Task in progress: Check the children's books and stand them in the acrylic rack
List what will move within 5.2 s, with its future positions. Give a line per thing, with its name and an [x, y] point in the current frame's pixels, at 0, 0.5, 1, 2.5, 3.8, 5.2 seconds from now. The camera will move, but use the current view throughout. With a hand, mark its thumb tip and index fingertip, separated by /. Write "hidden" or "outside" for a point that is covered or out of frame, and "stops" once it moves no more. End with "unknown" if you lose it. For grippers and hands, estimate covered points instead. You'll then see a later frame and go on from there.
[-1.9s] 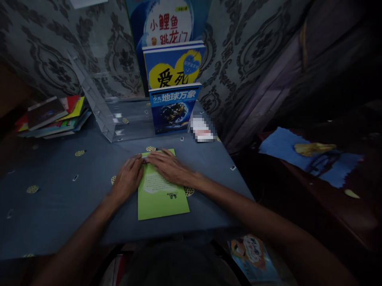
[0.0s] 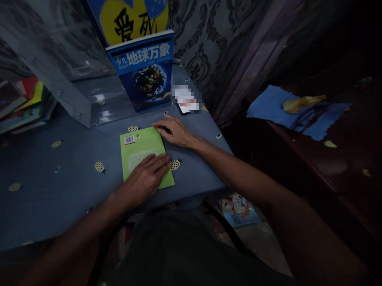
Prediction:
green children's book with a girl on the cover: [145, 160] [144, 162] [133, 151] stops
left hand: [160, 173]/[175, 165] [154, 189]/[176, 177] [166, 162]/[170, 151] [125, 168]/[130, 158] [129, 132]/[134, 124] [132, 197]/[143, 187]
right hand: [159, 129]/[149, 126] [153, 134]/[146, 130] [142, 134]/[133, 132] [146, 170]/[137, 161] [136, 133]/[131, 123] [159, 187]/[149, 174]

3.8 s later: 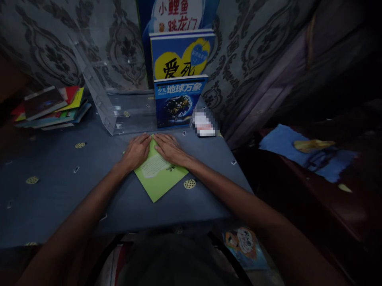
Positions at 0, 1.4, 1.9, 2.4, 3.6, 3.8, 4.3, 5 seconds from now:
green children's book with a girl on the cover: [155, 166] [155, 166] [152, 168] [153, 167] [167, 167] stops
left hand: [149, 145]/[154, 138] [148, 211]/[162, 201] [135, 191]/[152, 184] [142, 172]/[157, 168] [146, 158]/[153, 147] [147, 158]/[151, 147] [169, 148]/[172, 141] [179, 170]/[189, 166]
right hand: [156, 147]/[152, 137] [174, 204]/[165, 189] [162, 197]/[156, 185] [165, 167]/[159, 158] [142, 160]/[141, 146] [150, 157]/[151, 143] [180, 139]/[174, 131] [184, 149]/[174, 143]

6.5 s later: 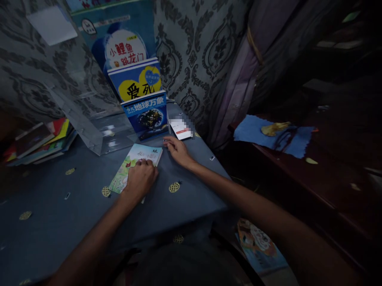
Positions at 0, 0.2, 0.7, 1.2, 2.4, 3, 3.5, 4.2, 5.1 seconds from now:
left hand: [153, 166]/[149, 167] [150, 164]/[147, 167] [150, 163]/[147, 168] [134, 177]/[137, 168] [142, 182]/[148, 178] [145, 178]/[148, 174] [147, 152]/[148, 145] [122, 157]/[116, 148] [120, 155]/[121, 150]
right hand: [168, 144]/[161, 139] [168, 143]/[163, 138] [168, 146]/[161, 137] [158, 157]/[153, 151] [157, 161]/[148, 160] [154, 187]/[150, 184] [154, 183]/[150, 181] [140, 160]/[140, 150] [144, 152]/[146, 151]

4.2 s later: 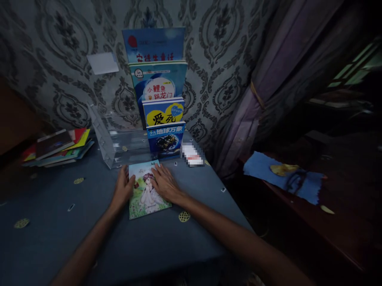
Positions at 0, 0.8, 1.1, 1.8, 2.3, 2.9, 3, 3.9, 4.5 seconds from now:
green children's book with a girl on the cover: [148, 188] [146, 184] [150, 171] [168, 133] [167, 141] stops
left hand: [134, 174]/[129, 164] [133, 172]/[134, 167] [136, 162]/[137, 158] [149, 132]/[150, 133] [150, 142]/[149, 144] [151, 145]/[148, 146] stops
right hand: [150, 180]/[151, 169] [157, 173]/[157, 172] [164, 164]/[165, 165] unknown

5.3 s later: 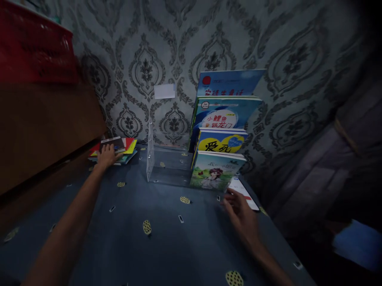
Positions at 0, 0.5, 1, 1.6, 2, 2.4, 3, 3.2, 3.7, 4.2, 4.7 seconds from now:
dark brown book with a white barcode strip: [112, 146] [112, 145] [111, 146] [109, 157] [108, 167] [110, 191] [174, 237] [196, 238] [204, 241] stops
left hand: [122, 151]/[114, 146] [119, 154]/[114, 150] [115, 157]/[114, 153] [112, 172]/[118, 157] [112, 179]/[116, 166] [106, 204]/[119, 188] [167, 272]/[187, 248] [194, 283]/[211, 254] [181, 223]/[184, 212] [184, 223]/[183, 209] [198, 220]/[201, 209]
right hand: [224, 198]/[225, 190] [215, 209]/[213, 202] [215, 209]/[212, 203] [215, 209]/[210, 204] [215, 211]/[210, 209] [214, 211]/[209, 210] [215, 212]/[207, 209] [219, 211]/[210, 206] [181, 223]/[175, 206] [198, 211]/[196, 198] [213, 201]/[203, 191]

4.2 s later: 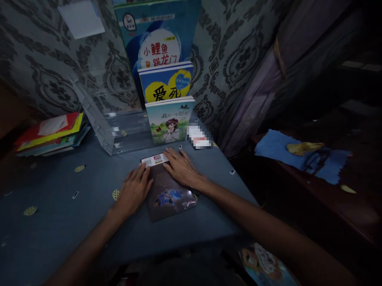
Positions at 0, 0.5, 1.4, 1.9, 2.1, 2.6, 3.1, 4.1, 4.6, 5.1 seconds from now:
left hand: [151, 179]/[150, 167] [163, 171]/[166, 161] [180, 207]/[194, 200] [179, 212]/[190, 206] [174, 213]/[181, 204] [163, 207]/[167, 192] [141, 172]/[146, 163] [149, 170]/[152, 164] [164, 168]/[173, 160] [177, 211]/[194, 206]
right hand: [163, 164]/[161, 154] [174, 151]/[166, 146] [172, 158]/[165, 150] [184, 191]/[173, 179] [185, 210]/[176, 189] [186, 216]/[177, 192] [157, 224]/[150, 203] [168, 171]/[162, 161] [172, 163]/[166, 153] [174, 162]/[166, 154]

